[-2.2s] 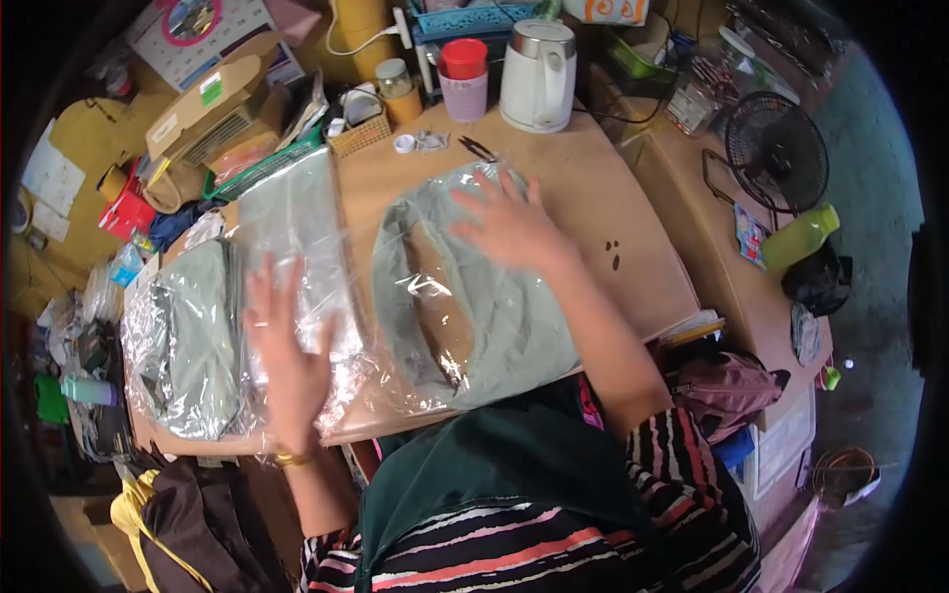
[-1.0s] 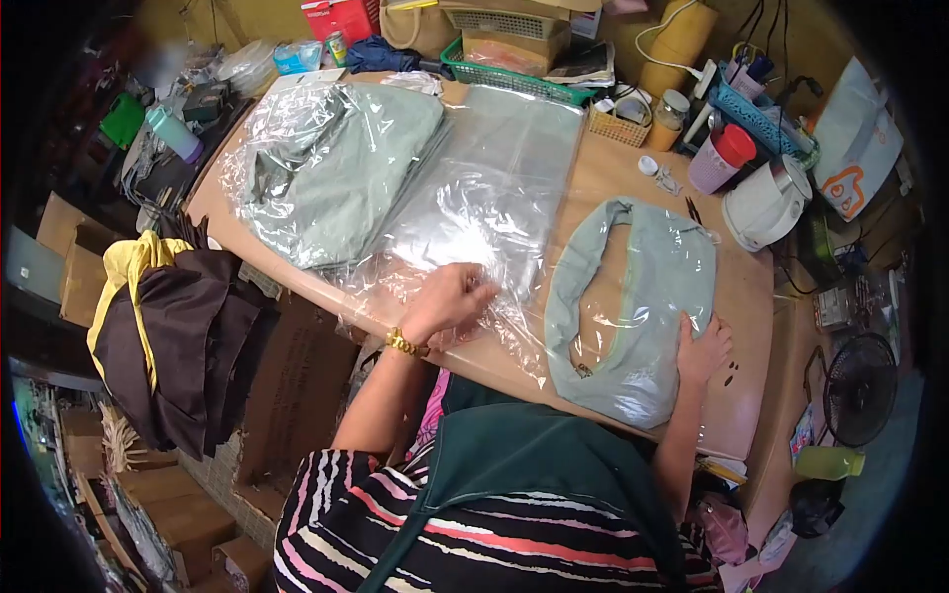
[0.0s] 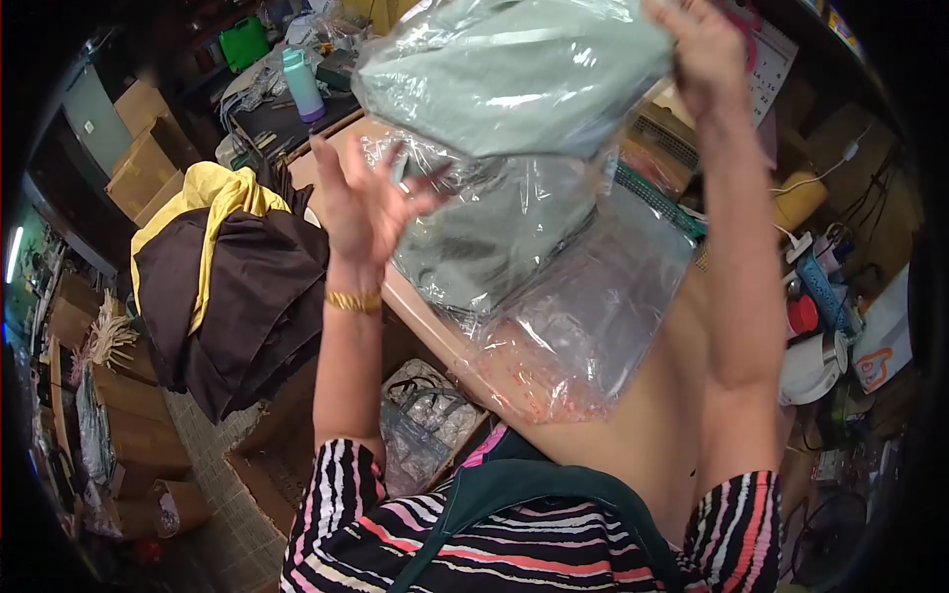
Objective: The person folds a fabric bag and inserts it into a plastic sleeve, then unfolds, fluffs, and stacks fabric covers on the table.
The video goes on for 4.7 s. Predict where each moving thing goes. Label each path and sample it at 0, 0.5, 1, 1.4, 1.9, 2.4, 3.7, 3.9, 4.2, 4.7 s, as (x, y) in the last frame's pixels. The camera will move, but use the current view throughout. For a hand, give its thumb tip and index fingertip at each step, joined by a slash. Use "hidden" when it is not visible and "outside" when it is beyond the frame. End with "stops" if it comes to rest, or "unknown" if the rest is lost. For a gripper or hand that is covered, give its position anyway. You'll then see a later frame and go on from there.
pale green bag in clear plastic sleeve: (516, 71) (479, 197) (478, 231) (467, 211) stops
left hand: (314, 144)/(377, 128) (428, 165)/(418, 126) (438, 190)/(407, 175) (387, 197)/(374, 182) (390, 234)/(361, 198) (250, 158)/(193, 160) (270, 205)/(243, 205) (280, 212)/(258, 206) (242, 210)/(231, 211) (282, 225)/(268, 207)
right hand: (653, 5)/outside (530, 153)/(540, 124) (472, 178)/(474, 149) (472, 193)/(459, 156) (491, 294)/(473, 247) (556, 323)/(556, 320) (578, 349)/(577, 344) stops

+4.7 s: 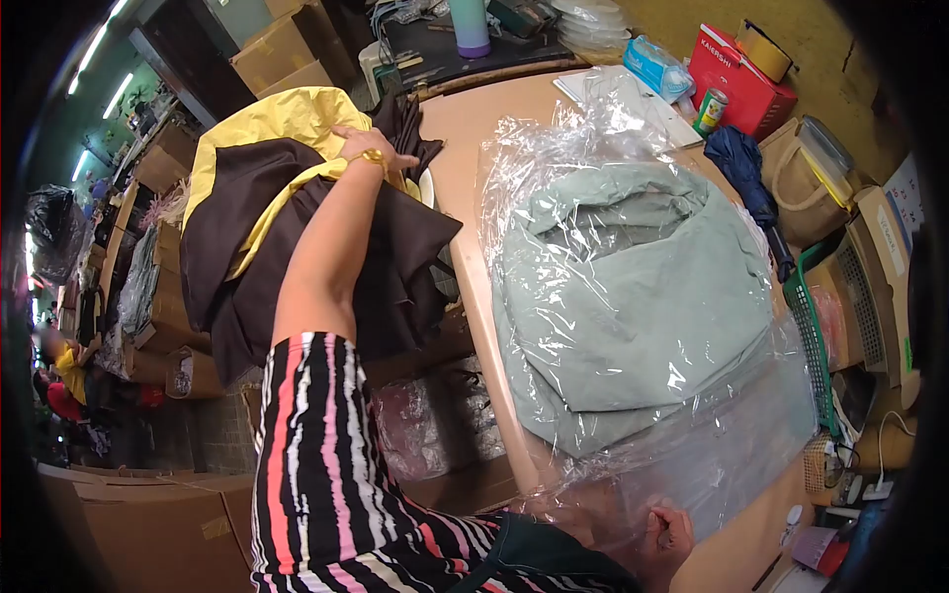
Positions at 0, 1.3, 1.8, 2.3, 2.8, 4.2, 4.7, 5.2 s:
bunch of yellow and brown fabric bags: (304, 215) (205, 249) hidden (713, 568) outside outside outside outside
left hand: (388, 177)/(379, 147) (129, 219)/(141, 171) unknown
right hand: (654, 517)/(657, 513) (695, 534)/(698, 530) (623, 549)/(517, 482) outside/(720, 591) outside unknown

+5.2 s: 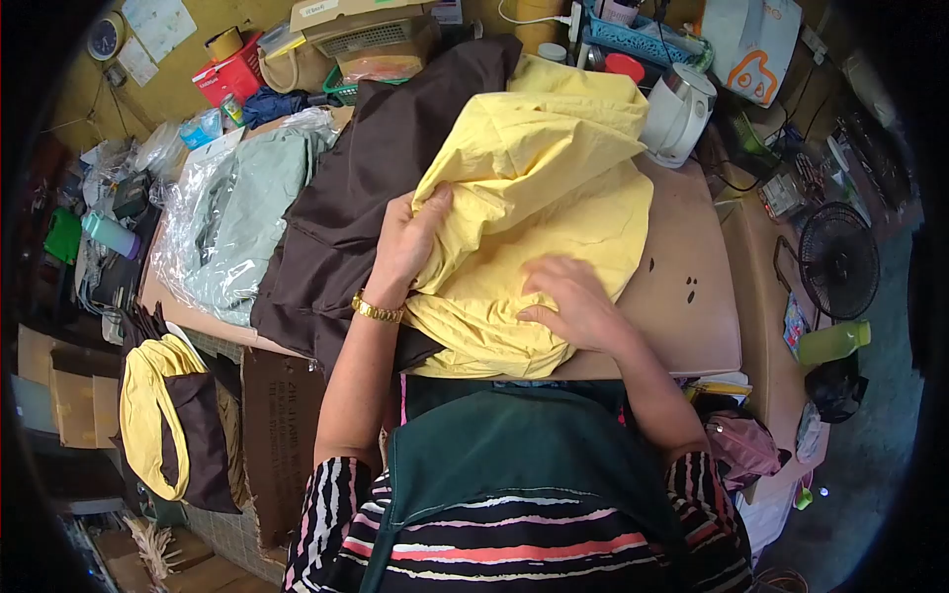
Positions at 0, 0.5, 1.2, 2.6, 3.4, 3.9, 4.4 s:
bunch of yellow and brown fabric bags: (452, 178) (442, 181) (465, 194) (405, 215) (203, 193) (255, 189) (255, 189)
bunch of yellow and brown fabric bags: hidden hidden hidden hidden (405, 235) (405, 235) (453, 226)
left hand: (446, 187)/(461, 202) (443, 196)/(458, 207) (471, 251)/(477, 239) (336, 323)/(362, 278) (208, 262)/(201, 246) (216, 283)/(219, 247) (497, 266)/(480, 280)
right hand: (530, 296)/(539, 279) (547, 289)/(552, 266) (542, 351)/(545, 325) (559, 181)/(530, 107) (282, 145)/(275, 144) (406, 145)/(394, 120) (625, 279)/(626, 274)

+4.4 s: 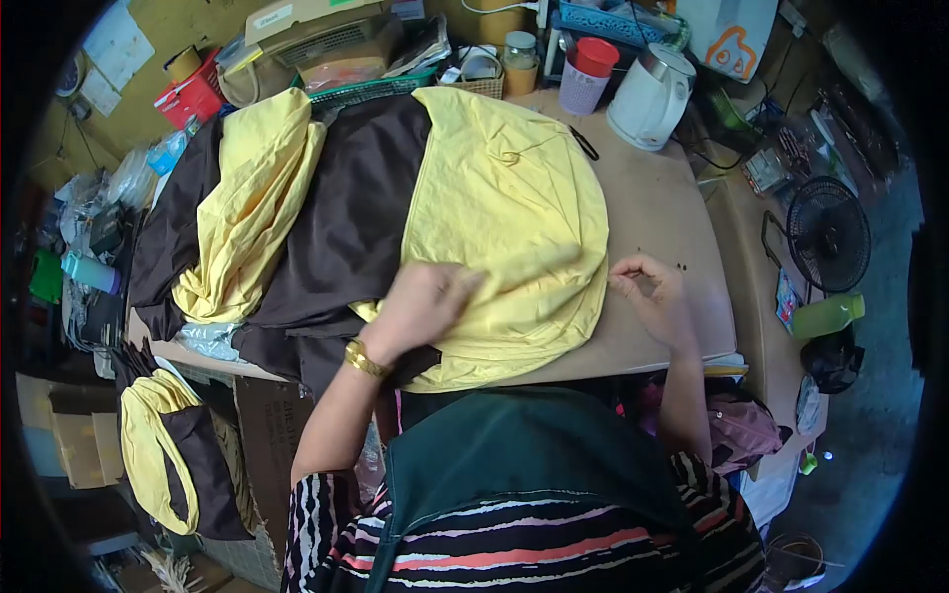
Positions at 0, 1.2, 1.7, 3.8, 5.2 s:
bunch of yellow and brown fabric bags: (430, 237) (448, 227) (432, 198) hidden (234, 208)
left hand: (479, 279)/(463, 294) (478, 276)/(465, 260) (429, 231)/(433, 235) unknown
right hand: (614, 279)/(615, 273) (537, 234)/(538, 231) (553, 304)/(554, 293) unknown

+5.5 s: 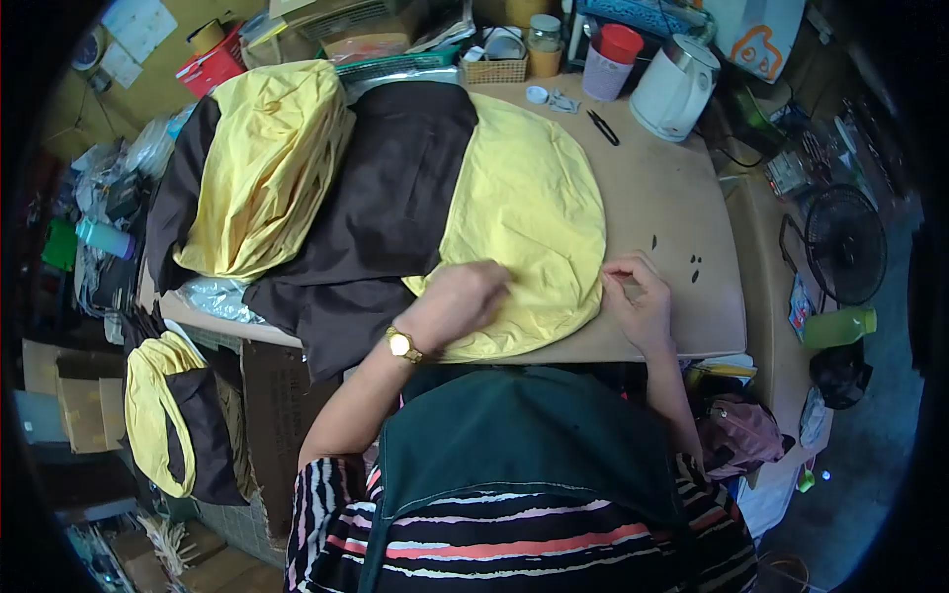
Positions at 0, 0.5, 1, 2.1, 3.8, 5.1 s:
bunch of yellow and brown fabric bags: (452, 222) (462, 203) (458, 171) (444, 161) (202, 138) (241, 169)
pair of yellow and brown fabric bags: (181, 418) (181, 418) (181, 418) (181, 418) (181, 418) (161, 434)
left hand: (492, 295)/(495, 280) (489, 285)/(466, 235) (412, 164)/(401, 161) (409, 171)/(398, 147) (150, 227)/(144, 221) (151, 393)/(149, 392)
right hand: (605, 276)/(607, 270) (568, 295)/(565, 282) (552, 311)/(548, 301) (520, 310)/(514, 281) (272, 54)/(258, 47) (431, 139)/(430, 135)

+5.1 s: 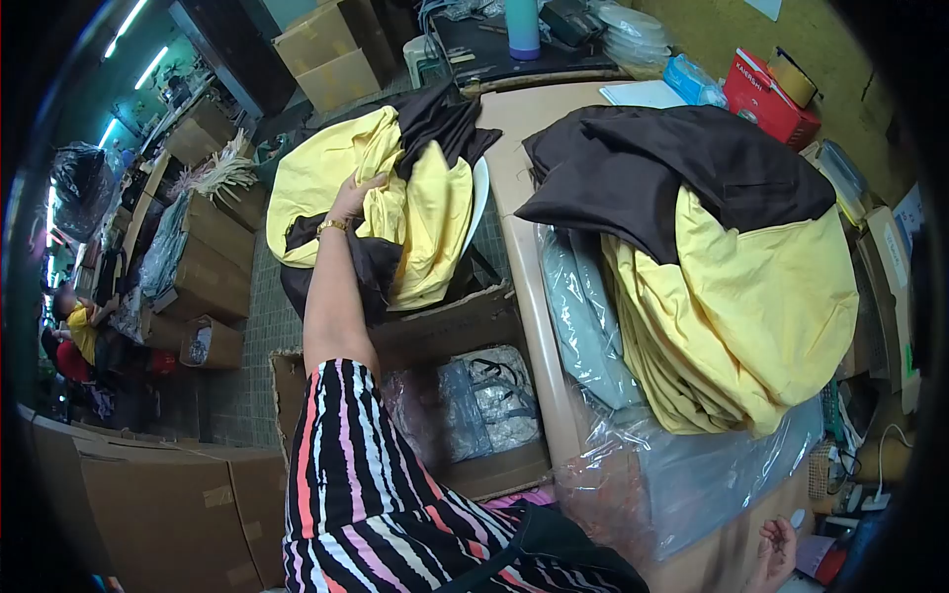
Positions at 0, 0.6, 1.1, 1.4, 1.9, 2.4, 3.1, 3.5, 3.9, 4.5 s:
pair of yellow and brown fabric bags: (338, 193) (330, 196) (350, 196) (257, 172) (732, 561) (682, 551) (716, 566) (692, 560) (694, 555) (683, 558)
left hand: (384, 176)/(383, 167) (356, 174)/(360, 177) (311, 151)/(306, 147) (185, 3)/outside outside (597, 587)/outside (639, 486)/(654, 454) outside outside/(700, 590) outside
right hand: (766, 542)/(770, 528) (755, 562)/(765, 547) (744, 573)/(755, 555) (712, 568)/(728, 530) outside outside outside outside outside outside/(699, 592)

